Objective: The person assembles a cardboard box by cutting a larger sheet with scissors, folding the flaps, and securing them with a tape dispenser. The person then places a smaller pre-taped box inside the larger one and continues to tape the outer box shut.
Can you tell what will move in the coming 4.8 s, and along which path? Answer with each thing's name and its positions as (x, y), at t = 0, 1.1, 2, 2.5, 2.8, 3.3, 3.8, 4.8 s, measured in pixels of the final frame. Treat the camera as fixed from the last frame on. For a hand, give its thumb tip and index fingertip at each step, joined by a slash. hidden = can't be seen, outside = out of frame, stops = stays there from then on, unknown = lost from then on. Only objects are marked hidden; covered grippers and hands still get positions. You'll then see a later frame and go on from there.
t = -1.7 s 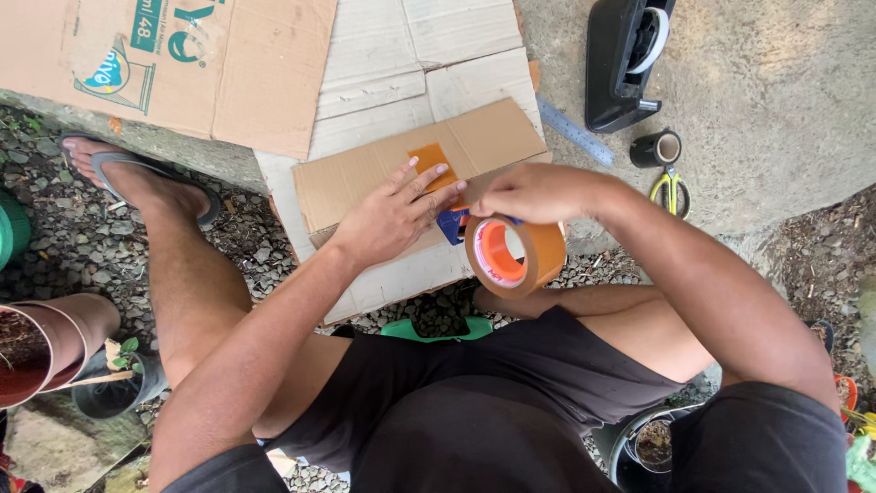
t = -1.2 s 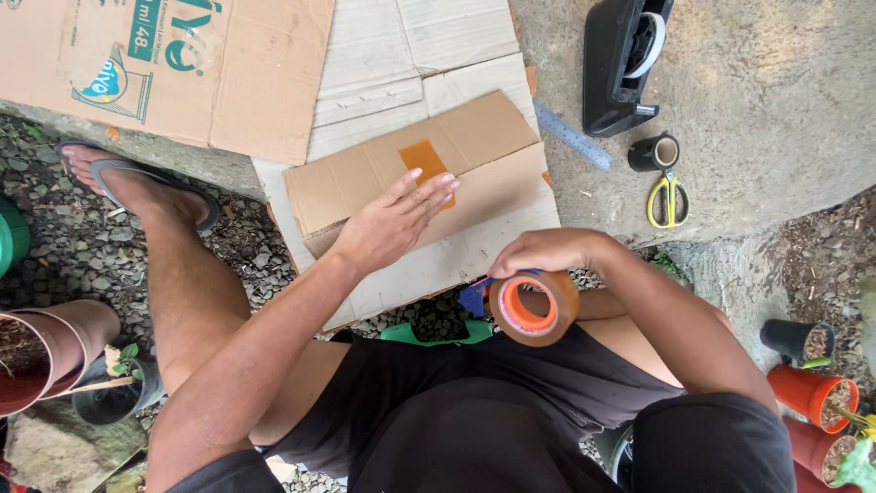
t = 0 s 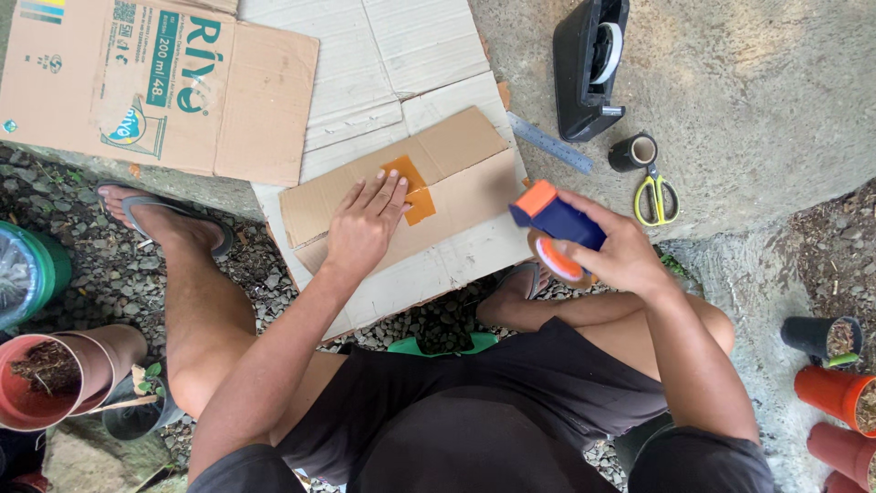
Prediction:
orange and blue handheld tape dispenser: (558, 233) (570, 256) (513, 301) (475, 332) (469, 341) (455, 334) (448, 308) (430, 263)
left hand: (409, 203)/(402, 178) (311, 245)/(278, 204) (361, 289)/(327, 260) (408, 344)/(428, 322) (405, 344)/(425, 332) (413, 313)/(411, 314) (387, 244)/(379, 248) (379, 207)/(370, 201)
right hand: (559, 247)/(560, 193) (585, 263)/(593, 226) (540, 298)/(520, 305) (474, 378)/(499, 316) (472, 382)/(494, 324) (450, 370)/(472, 315) (440, 343)/(471, 287) (421, 302)/(452, 254)

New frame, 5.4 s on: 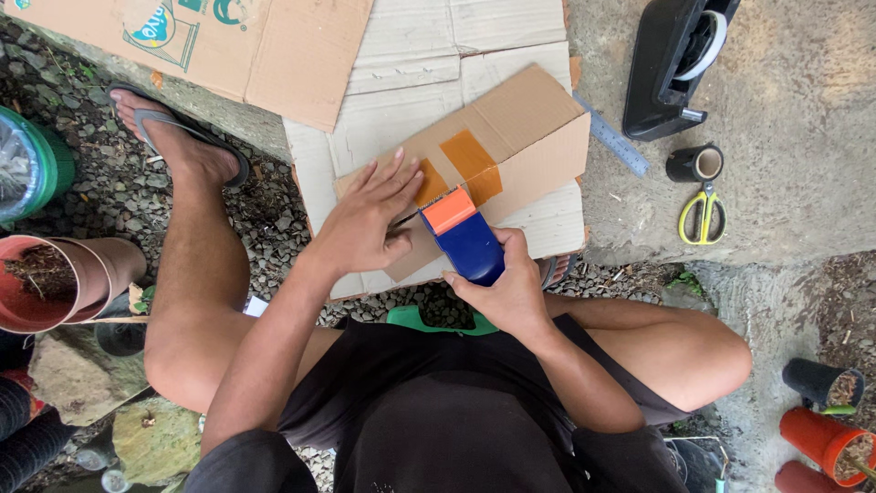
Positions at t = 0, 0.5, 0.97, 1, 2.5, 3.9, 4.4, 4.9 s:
triangular cardboard box with tape strips: (465, 168) (466, 171) (463, 176) (463, 176) (484, 173) stops
orange and blue handheld tape dispenser: (464, 238) (463, 245) (461, 248) (462, 247) (469, 244) (466, 244) (470, 256) (466, 253)
left hand: (405, 233)/(416, 171) (419, 228)/(417, 175) (395, 262)/(347, 245) (396, 264)/(352, 250) (401, 205)/(400, 199) (415, 218)/(411, 208) stops
right hand: (448, 275)/(488, 233) (451, 279)/(488, 230) (450, 283)/(485, 233) (450, 282)/(486, 233) (457, 281)/(500, 211) (457, 280)/(498, 212) (459, 293)/(505, 226) (455, 284)/(499, 221)

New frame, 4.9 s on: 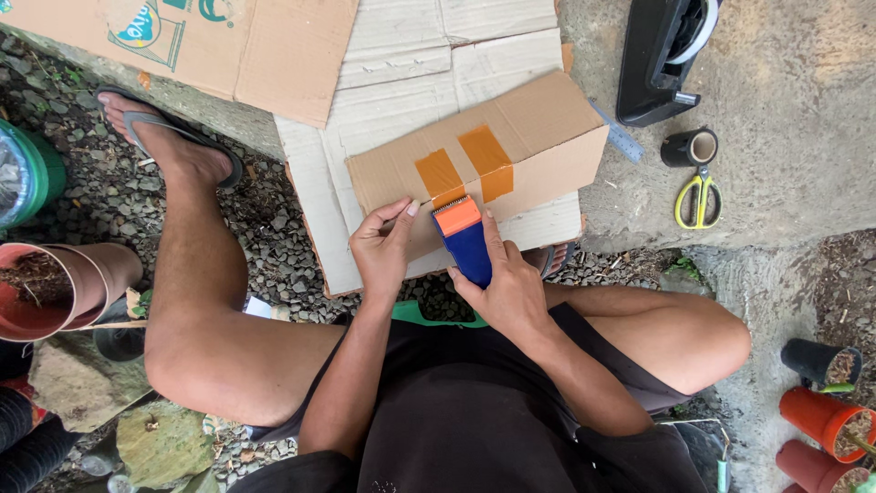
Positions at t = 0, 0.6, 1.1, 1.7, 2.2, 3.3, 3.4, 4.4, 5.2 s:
triangular cardboard box with tape strips: (478, 164) (479, 164) (479, 161) (479, 165) (476, 164) (471, 163) (473, 163) (427, 168) (421, 171)
orange and blue handheld tape dispenser: (464, 242) (465, 242) (466, 242) (472, 263) (485, 257) (536, 307) (542, 305) (611, 170) (628, 179)
left hand: (410, 207)/(407, 200) (432, 211)/(418, 178) (458, 202)/(451, 159) (458, 199)/(451, 159) (456, 202)/(436, 153) (445, 231)/(427, 151) (445, 231)/(429, 149) (445, 215)/(449, 141) (428, 254)/(423, 237)
right hand: (454, 274)/(496, 209) (451, 275)/(495, 209) (452, 276)/(495, 210) (461, 295)/(503, 233) (472, 268)/(485, 209) (529, 298)/(517, 263) (535, 299)/(523, 262) (575, 207)/(635, 153) (519, 186)/(532, 165)

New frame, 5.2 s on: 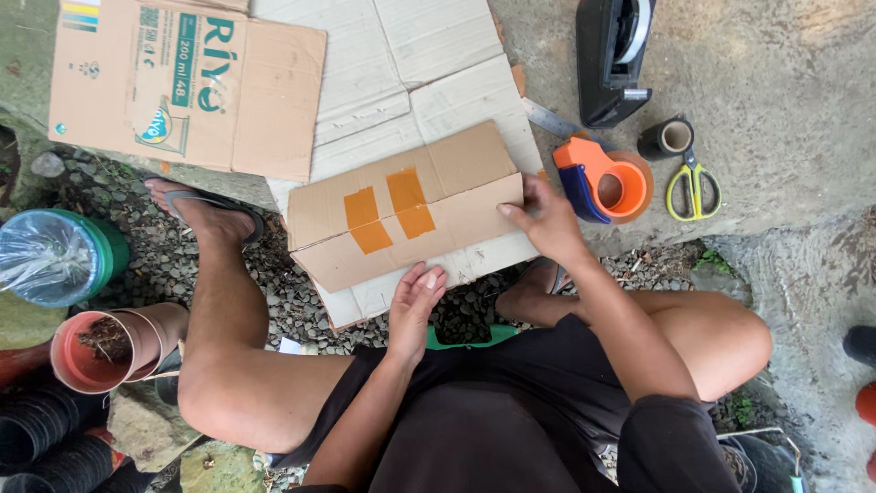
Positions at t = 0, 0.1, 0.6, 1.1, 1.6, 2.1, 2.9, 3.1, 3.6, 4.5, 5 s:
triangular cardboard box with tape strips: (407, 205) (407, 207) (385, 220) (373, 201) (414, 201) (436, 220) (440, 218) (418, 183) (467, 267) (450, 246) (394, 156)
left hand: (429, 281)/(425, 265) (428, 279)/(426, 264) (356, 267)/(372, 235) (345, 208)/(393, 178) (341, 219)/(388, 204) (368, 203)/(398, 201) (371, 204)/(378, 177) (372, 222)/(351, 172) (391, 280)/(388, 241) (389, 258)/(378, 219) (383, 237)/(348, 182)
right hand: (503, 205)/(515, 183) (501, 205)/(505, 198) (465, 317)/(474, 299) (552, 318)/(571, 289) (528, 314)/(547, 242) (564, 301)/(522, 238) (570, 295)/(528, 243) (526, 292)/(534, 223) (475, 228)/(465, 186) (462, 202)/(455, 159) (467, 240)/(466, 181)

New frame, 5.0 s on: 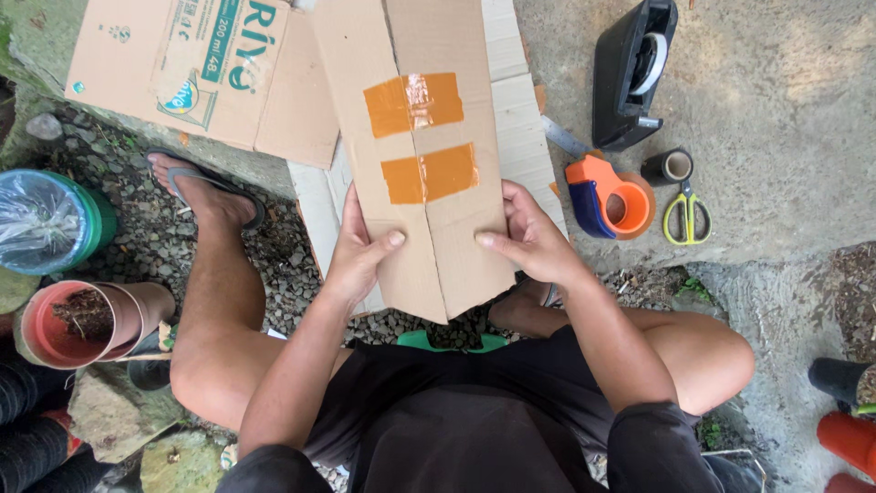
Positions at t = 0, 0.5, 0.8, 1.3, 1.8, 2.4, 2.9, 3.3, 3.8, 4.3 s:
triangular cardboard box with tape strips: (422, 151) (427, 153) (420, 160) (413, 161) (415, 162) (416, 165) (433, 142) (431, 124) stops
left hand: (401, 228)/(369, 173) (409, 216)/(384, 181) (407, 229)/(378, 186) (415, 239)/(385, 199) (423, 241)/(393, 206) (421, 239)/(395, 206) (424, 193)/(379, 160) (414, 187)/(397, 158) (498, 450)/(521, 447) (400, 242)/(380, 230)
right hand: (481, 239)/(484, 184) (476, 222)/(484, 183) (474, 241)/(487, 189) (463, 280)/(505, 198) (461, 277)/(498, 197) (458, 275)/(496, 203) (451, 229)/(490, 193) (450, 225)/(483, 184) (529, 275)/(531, 226) (491, 220)/(503, 197)

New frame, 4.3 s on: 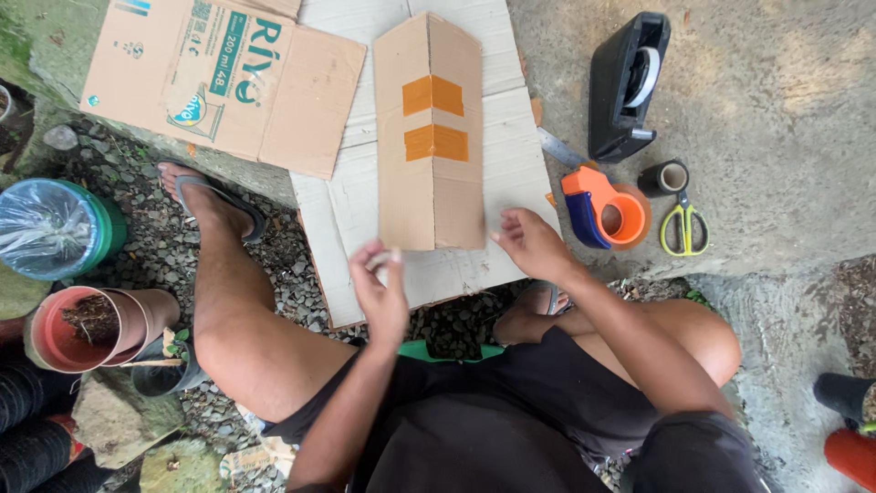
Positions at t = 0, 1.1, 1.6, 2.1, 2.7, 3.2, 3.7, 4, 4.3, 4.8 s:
triangular cardboard box with tape strips: (431, 134) (442, 163) (472, 202) (464, 182) (478, 150) (437, 180) (535, 136) (496, 167) (489, 175) (488, 178)
flattened Riyo printed cardboard sheet: (226, 75) (226, 75) (226, 75) (226, 75) (226, 75) (226, 75) (226, 75) (226, 75) (108, 9) (71, 16)
left hand: (397, 252)/(378, 239) (408, 201)/(412, 182) (440, 218)/(453, 211) (424, 203)/(434, 194) (408, 221)/(376, 151) (392, 204)/(374, 164) (372, 181)/(375, 154) (308, 167)/(284, 158) (298, 135)/(263, 137) (297, 116)/(291, 113)
right hand: (488, 231)/(501, 208) (487, 198)/(477, 172) (512, 216)/(494, 194) (506, 219)/(489, 201) (484, 241)/(495, 224) (468, 250)/(475, 237) (531, 205)/(532, 184) (526, 201)/(512, 190) (520, 199)/(514, 194) (519, 196)/(518, 194)

